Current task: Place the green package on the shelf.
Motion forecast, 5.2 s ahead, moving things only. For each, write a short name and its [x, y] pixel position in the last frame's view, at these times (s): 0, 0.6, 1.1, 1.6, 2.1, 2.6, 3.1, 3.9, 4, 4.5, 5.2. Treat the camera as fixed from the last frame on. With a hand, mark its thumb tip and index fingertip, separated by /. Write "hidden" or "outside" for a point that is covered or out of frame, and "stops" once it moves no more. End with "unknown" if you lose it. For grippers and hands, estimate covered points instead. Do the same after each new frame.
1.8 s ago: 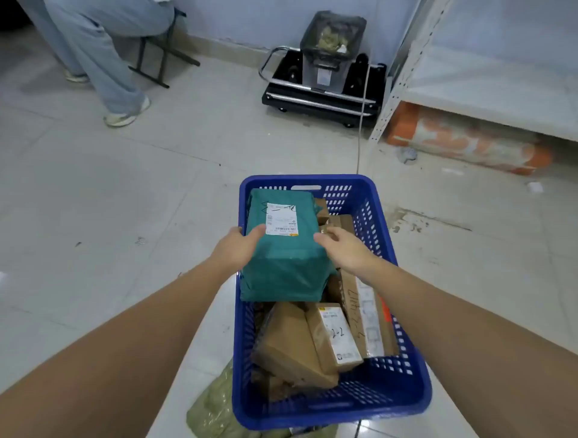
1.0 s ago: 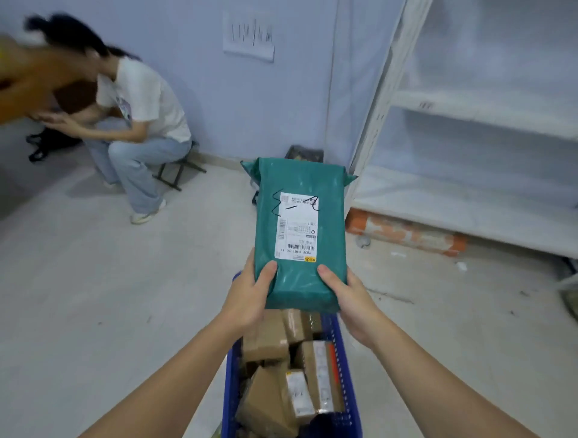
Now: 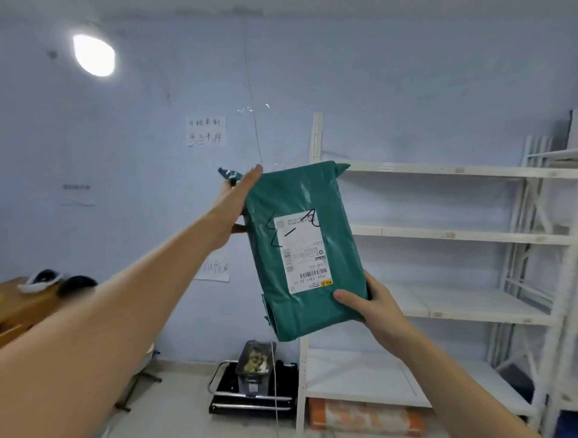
green plastic mailer package: [303, 250] [292, 203] [260, 204] [290, 197] [298, 190] [376, 192] [500, 204] [490, 178] [489, 171] [481, 135] [438, 146]
left hand: [265, 161]/[252, 181] [230, 191]/[230, 206] [209, 231]/[226, 242] [249, 232]/[252, 248] [250, 217]/[252, 201] [346, 196]/[354, 202] [481, 201]/[469, 207] [471, 178]/[469, 181] [476, 171]/[462, 177] [467, 153]/[452, 140] [424, 158]/[416, 150]
right hand: [334, 294]/[337, 269] [343, 183]/[367, 176] [320, 190]/[358, 183] [308, 203]/[317, 205] [332, 191]/[315, 193] [400, 199]/[393, 199] [526, 208]/[504, 210] [502, 187]/[496, 185] [491, 192]/[491, 182] [473, 152]/[475, 140] [433, 162]/[436, 156]

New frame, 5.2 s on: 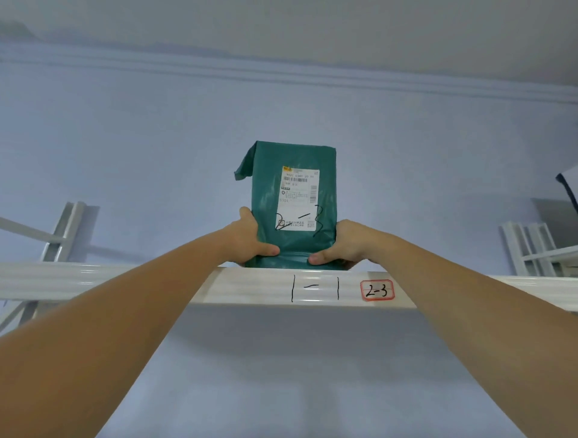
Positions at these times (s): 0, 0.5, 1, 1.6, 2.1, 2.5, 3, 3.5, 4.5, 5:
green plastic mailer package: [294, 205] [289, 215] [280, 208] stops
left hand: [276, 251]/[254, 227] [269, 257]/[250, 233] [233, 222]/[217, 209] unknown
right hand: [304, 263]/[320, 248] [307, 267]/[321, 264] [309, 188]/[325, 192] unknown

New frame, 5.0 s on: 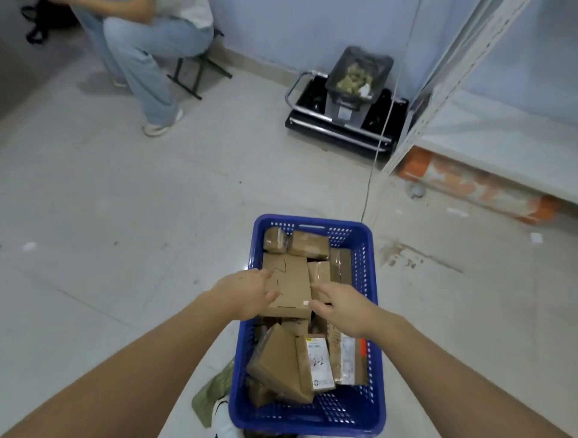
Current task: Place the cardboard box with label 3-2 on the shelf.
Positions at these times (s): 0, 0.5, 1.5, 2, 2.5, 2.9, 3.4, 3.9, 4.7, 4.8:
cardboard box marked 3-2: [286, 284] [285, 283] [336, 88] hidden hidden hidden hidden hidden hidden hidden
left hand: [278, 286]/[269, 275] [273, 290]/[258, 294] [343, 120]/[292, 144] unknown
right hand: [307, 300]/[309, 280] [303, 287]/[309, 292] [353, 142]/[335, 172] unknown

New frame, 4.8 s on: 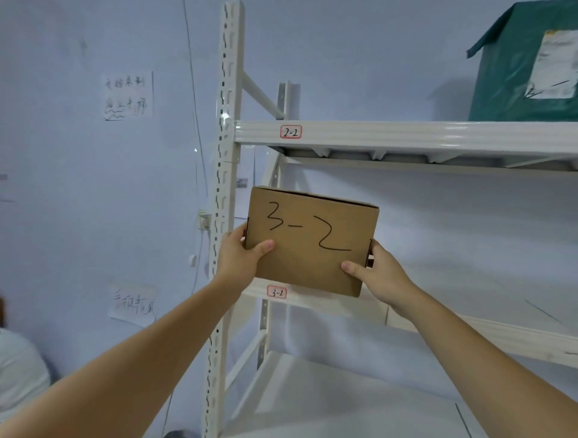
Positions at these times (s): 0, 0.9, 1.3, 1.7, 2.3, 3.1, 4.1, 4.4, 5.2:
cardboard box marked 3-2: [311, 241] [294, 235] stops
left hand: [273, 240]/[259, 225] [267, 234]/[259, 232] [277, 243]/[264, 240] [287, 295]/[276, 277] outside unknown
right hand: [342, 261]/[351, 238] [312, 251]/[332, 235] [319, 245]/[342, 242] [330, 301]/[326, 281] outside unknown

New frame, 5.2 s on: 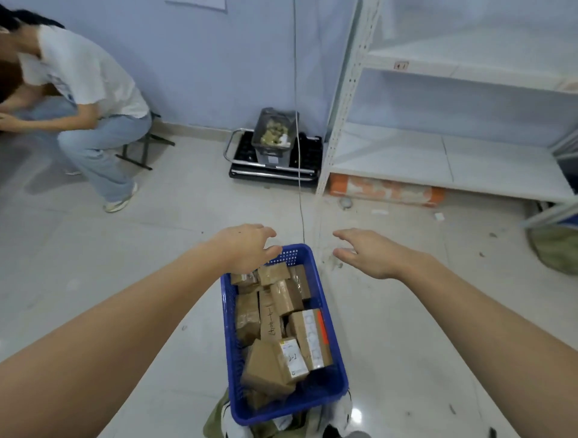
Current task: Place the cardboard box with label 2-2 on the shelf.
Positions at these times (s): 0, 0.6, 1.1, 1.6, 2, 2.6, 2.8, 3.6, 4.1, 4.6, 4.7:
small cardboard box marked 2-2: [286, 296] [286, 296] [282, 290] [294, 240] [377, 68] hidden hidden hidden outside hidden hidden
left hand: [281, 243]/[275, 229] [272, 293]/[270, 295] [276, 291]/[277, 296] [291, 241]/[277, 229] [370, 89]/[330, 47] unknown
right hand: [335, 249]/[335, 230] [294, 299]/[297, 291] [279, 299]/[292, 288] [297, 257]/[308, 216] [413, 96]/[410, 66] unknown

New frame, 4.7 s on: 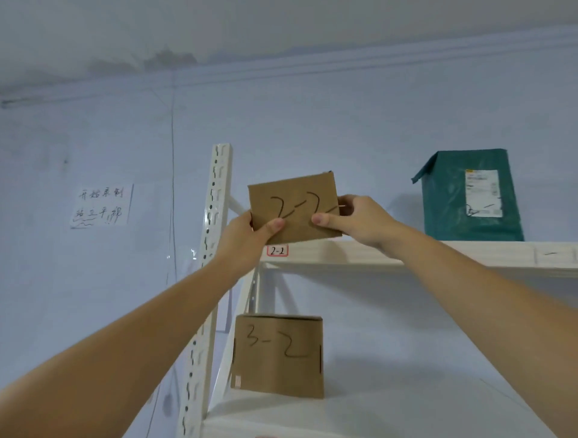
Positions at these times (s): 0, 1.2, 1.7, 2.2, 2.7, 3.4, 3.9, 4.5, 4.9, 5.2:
small cardboard box marked 2-2: [294, 210] [277, 226] [273, 230] [273, 230] [273, 230] hidden hidden hidden hidden hidden
left hand: [281, 218]/[274, 218] [266, 221]/[254, 211] [250, 295]/[250, 270] outside unknown
right hand: [312, 219]/[320, 207] [295, 227]/[310, 223] [269, 299]/[265, 270] outside unknown

